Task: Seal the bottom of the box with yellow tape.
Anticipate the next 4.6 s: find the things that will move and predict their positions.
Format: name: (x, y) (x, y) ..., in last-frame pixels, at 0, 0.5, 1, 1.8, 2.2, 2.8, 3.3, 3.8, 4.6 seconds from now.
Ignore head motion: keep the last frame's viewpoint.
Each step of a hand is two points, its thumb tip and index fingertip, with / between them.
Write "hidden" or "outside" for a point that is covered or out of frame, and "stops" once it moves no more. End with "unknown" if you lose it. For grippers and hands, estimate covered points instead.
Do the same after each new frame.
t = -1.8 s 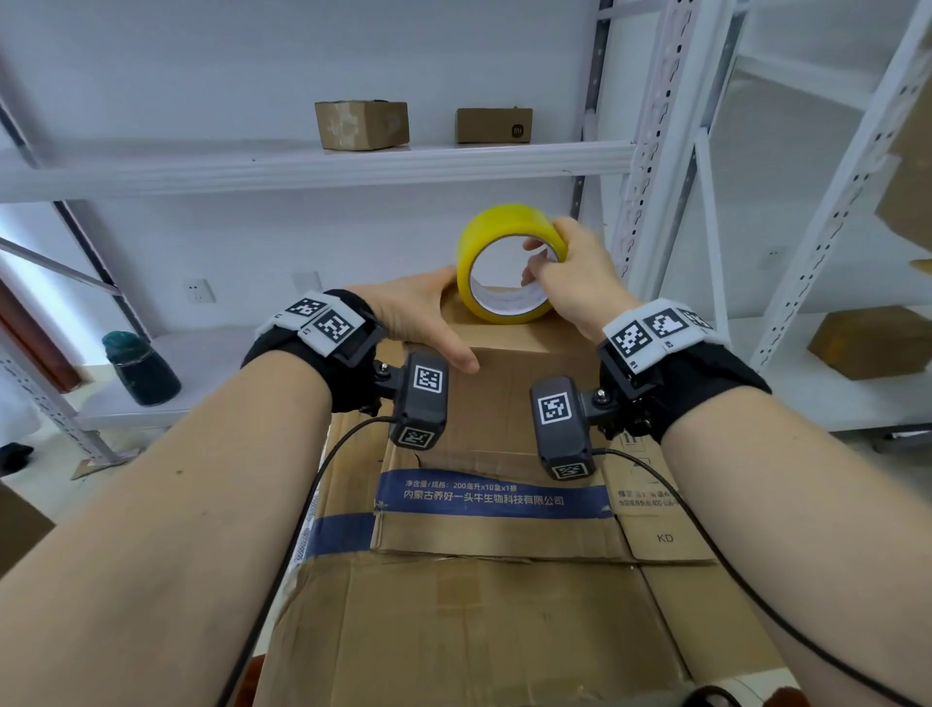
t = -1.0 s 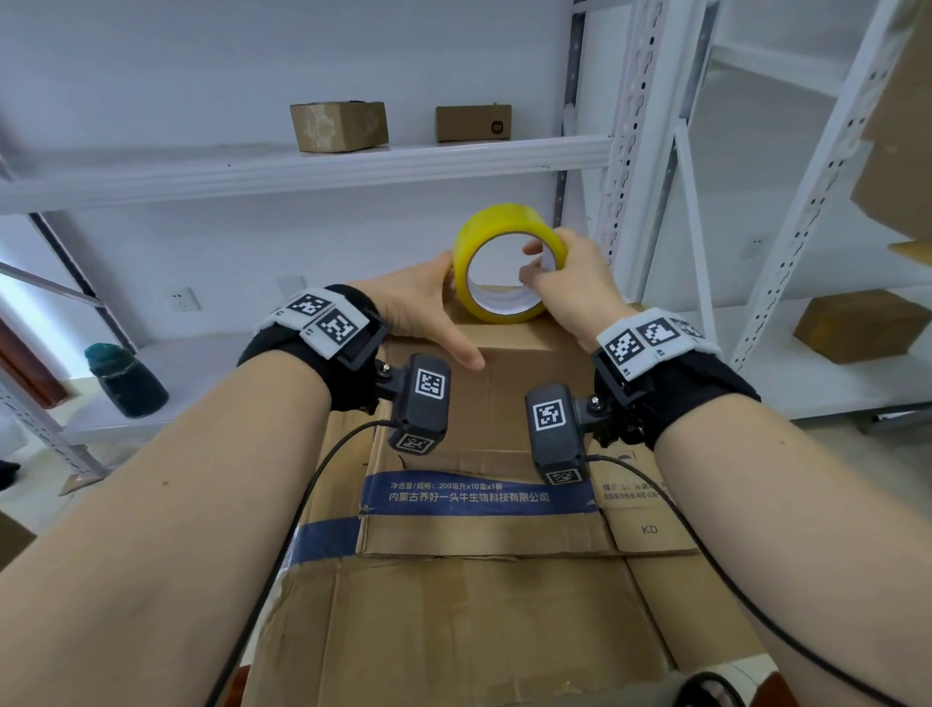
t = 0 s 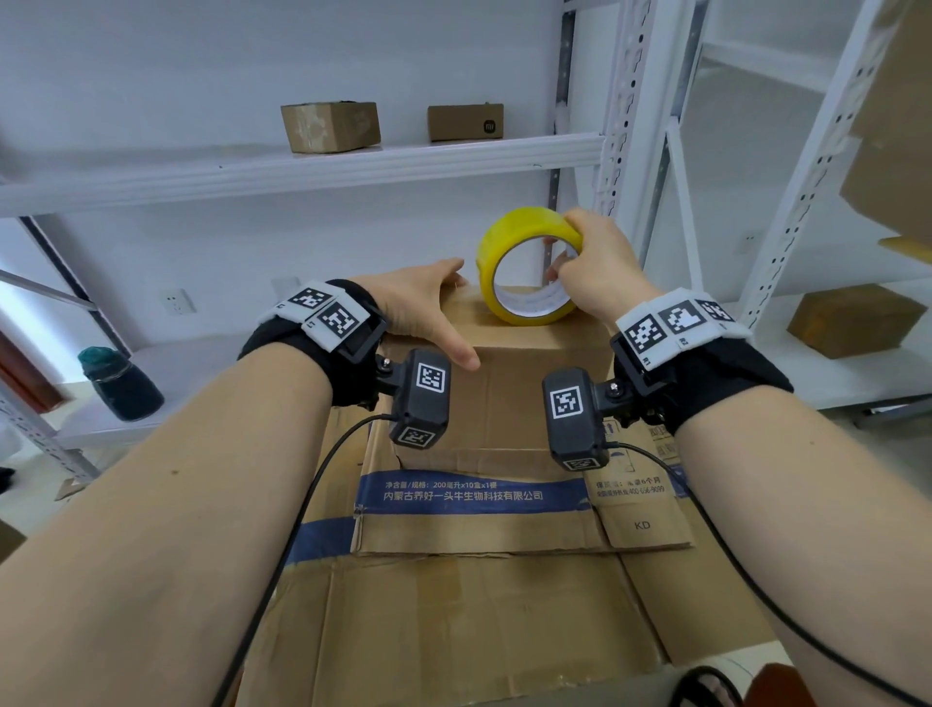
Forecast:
yellow tape roll: (532, 267) (528, 262) (530, 264) (552, 264) (549, 263) (550, 259) (560, 262) (588, 257) (607, 261)
left hand: (479, 364)/(459, 264) (496, 361)/(489, 265) (497, 360)/(495, 270) (501, 369)/(493, 266) (495, 368)/(489, 268) (525, 369)/(504, 274) (521, 374)/(505, 269) (516, 367)/(504, 254) (537, 374)/(522, 252)
right hand: (568, 263)/(545, 245) (537, 274)/(538, 258) (545, 268)/(542, 259) (585, 269)/(566, 255) (561, 268)/(562, 257) (542, 281)/(550, 268) (571, 274)/(566, 279) (602, 272)/(595, 263) (613, 267)/(600, 273)

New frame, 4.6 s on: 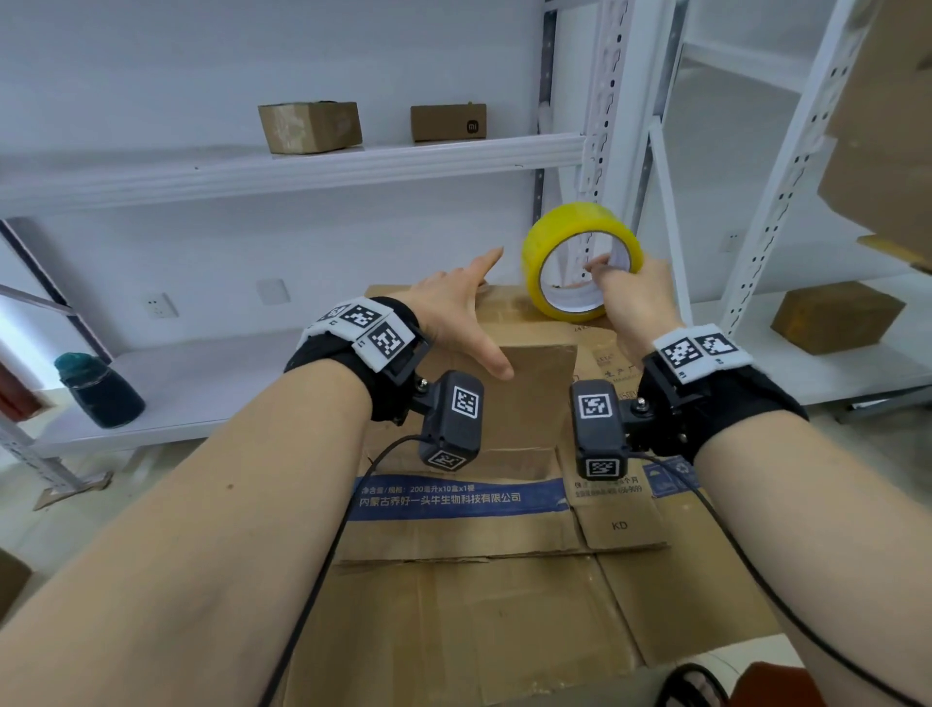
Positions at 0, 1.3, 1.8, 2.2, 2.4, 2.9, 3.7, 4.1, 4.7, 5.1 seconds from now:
yellow tape roll: (582, 262) (526, 257) (523, 259) (538, 262) (540, 264) (560, 285) (559, 317) stops
small brown cardboard box: (469, 379) (429, 381) (416, 378) stops
left hand: (512, 377)/(497, 254) (462, 374)/(451, 247) (471, 383)/(456, 250) (468, 379)/(453, 247) (467, 378)/(451, 247) (466, 381)/(453, 249) (468, 379)/(453, 254) (487, 371)/(456, 251) (494, 351)/(486, 277) (476, 360)/(431, 280)
right hand: (588, 269)/(575, 275) (514, 274)/(527, 273) (516, 272)/(526, 273) (537, 279)/(532, 283) (539, 276)/(535, 282) (552, 289)/(541, 294) (541, 326)/(534, 335) (569, 299)/(574, 275) (590, 306)/(561, 270) (591, 311)/(559, 278)

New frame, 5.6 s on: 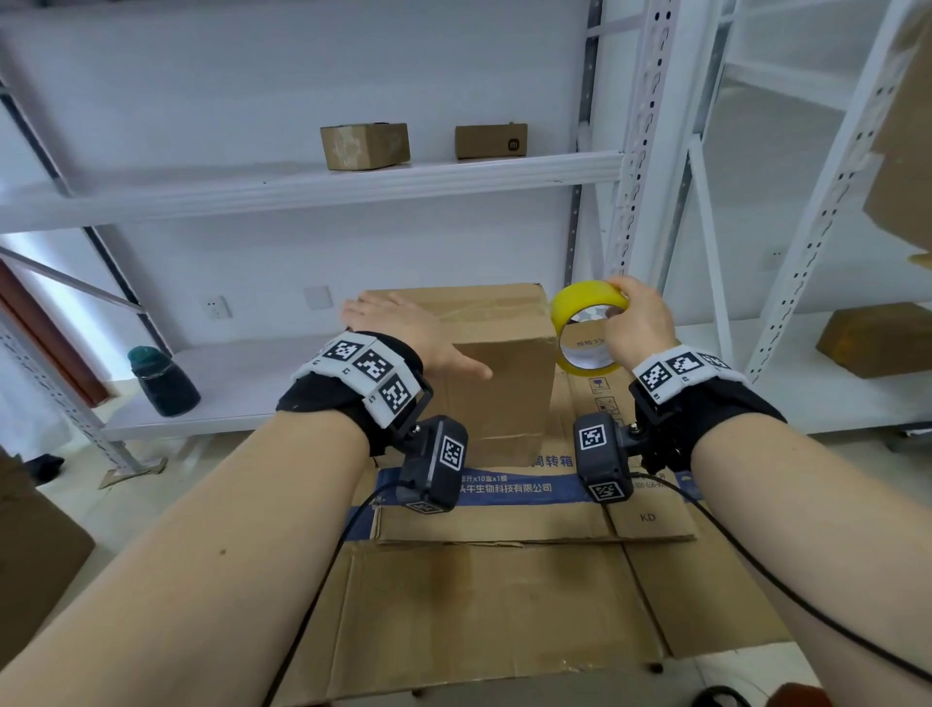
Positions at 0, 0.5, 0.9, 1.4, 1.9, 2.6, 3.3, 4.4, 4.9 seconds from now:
yellow tape roll: (591, 328) (592, 328) (589, 332) (588, 347) (587, 358) (587, 370) (590, 304) (586, 233) (525, 215)
small brown cardboard box: (453, 375) (453, 371) (448, 368) (447, 374) (449, 376) (452, 381) (493, 338) (494, 312) (480, 308)
left hand: (491, 367)/(388, 292) (566, 392)/(547, 278) (533, 374)/(537, 273) (540, 380)/(536, 281) (548, 380)/(557, 291) (552, 384)/(561, 329) (549, 320)/(553, 259) (560, 299)/(528, 283) (472, 263)/(442, 248)
right hand: (627, 315)/(605, 285) (625, 321)/(602, 288) (609, 337)/(594, 314) (617, 357)/(595, 335) (614, 370)/(594, 341) (618, 375)/(601, 359) (617, 303)/(621, 252) (537, 284)/(535, 288) (480, 267)/(513, 241)

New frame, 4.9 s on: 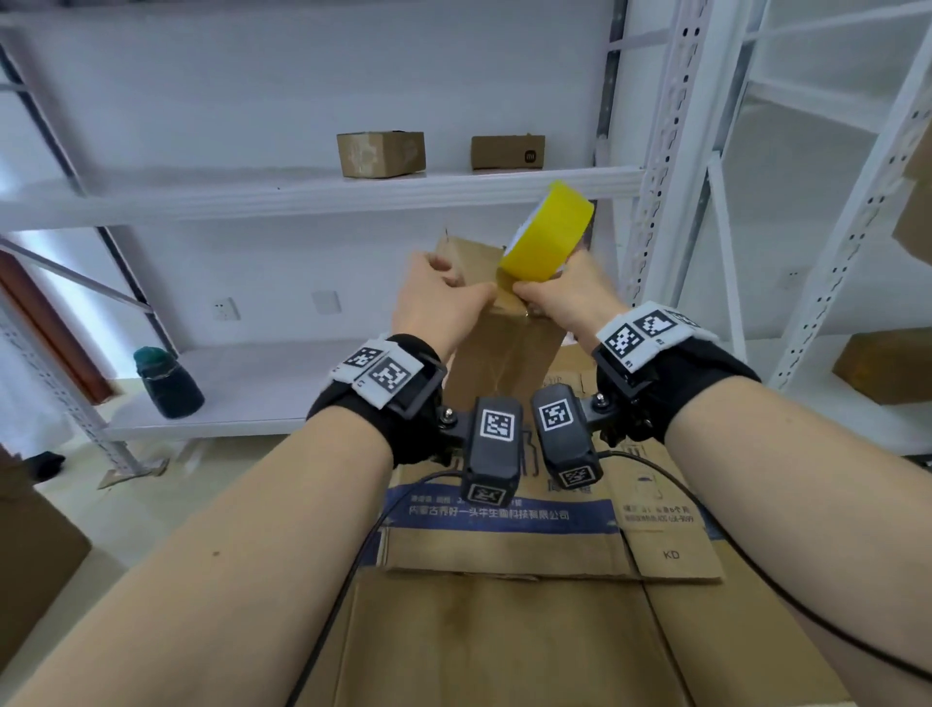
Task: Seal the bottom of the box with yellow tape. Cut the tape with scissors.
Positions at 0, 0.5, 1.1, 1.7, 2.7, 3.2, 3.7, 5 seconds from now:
yellow tape roll: (548, 233) (464, 244) (456, 233) (433, 232) stops
small brown cardboard box: (498, 328) (455, 346) (463, 349) (439, 337) stops
left hand: (492, 282)/(461, 265) (431, 307)/(443, 304) (456, 278)/(438, 288) (384, 261)/(382, 268) (623, 350)/(617, 341) (628, 347)/(622, 351) (585, 345)/(582, 346) (579, 334)/(574, 340)
right hand: (500, 286)/(534, 258) (443, 302)/(460, 311) (483, 289)/(478, 312) (501, 279)/(503, 297) (668, 371)/(651, 368) (682, 351)/(681, 357) (598, 332)/(600, 340) (615, 331)/(621, 336)

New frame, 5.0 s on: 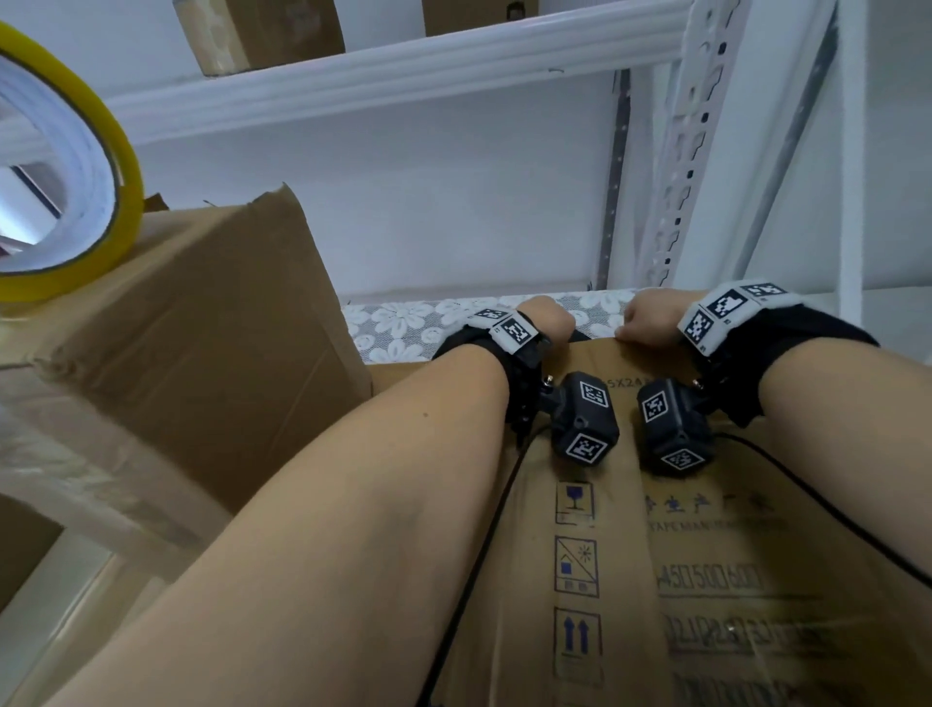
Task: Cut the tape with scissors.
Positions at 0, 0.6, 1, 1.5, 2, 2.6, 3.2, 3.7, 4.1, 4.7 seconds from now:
black and white scissors: hidden hidden hidden (626, 326) (595, 285) (595, 337) (530, 481) (585, 653) outside outside
black scissor blade cover: (578, 335) (586, 326) (591, 320) (597, 313) (536, 284) (510, 325) (325, 532) outside hidden hidden
left hand: (554, 327)/(552, 333) (574, 333)/(563, 333) (602, 334)/(584, 338) (577, 304)/(574, 296) (512, 284)/(510, 276) (520, 305)/(562, 304) (505, 466)/(520, 478) outside/(563, 591) outside/(487, 665) outside/(365, 701)
right hand: (617, 322)/(631, 328) (595, 368)/(616, 357) (603, 368)/(616, 352) (626, 337)/(642, 332) (654, 297)/(637, 269) (617, 371)/(657, 355) (625, 517)/(638, 486) (631, 665)/(677, 654) outside outside

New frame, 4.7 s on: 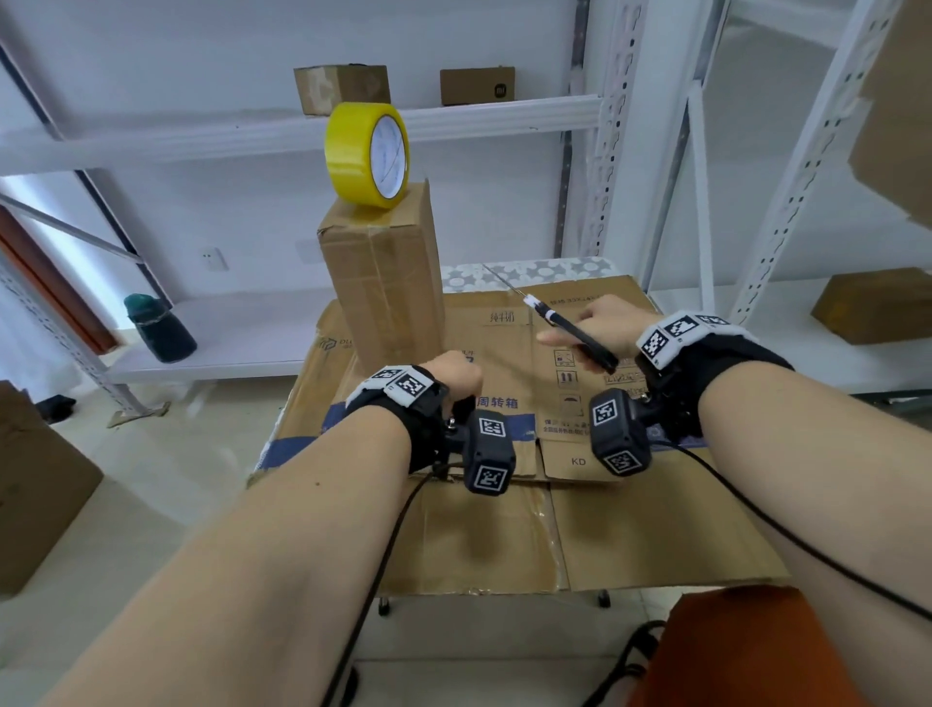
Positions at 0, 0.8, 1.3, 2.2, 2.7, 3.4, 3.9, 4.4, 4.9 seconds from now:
black and white scissors: (553, 318) (477, 258) (459, 223) (454, 202) (451, 210) (426, 206) (435, 208) (436, 206) (438, 197)
left hand: (472, 387)/(473, 387) (337, 176)/(305, 139) (388, 187)/(362, 179) (385, 164)/(361, 164) (385, 173)/(365, 167) (389, 164)/(365, 149) (391, 159)/(364, 146) (380, 144)/(352, 140) (368, 156)/(339, 148)
right hand: (536, 342)/(576, 346) (458, 273)/(500, 277) (452, 250)/(499, 243) (462, 222)/(497, 209) (461, 227)/(478, 204) (443, 207)/(463, 199) (445, 224)/(481, 206) stops

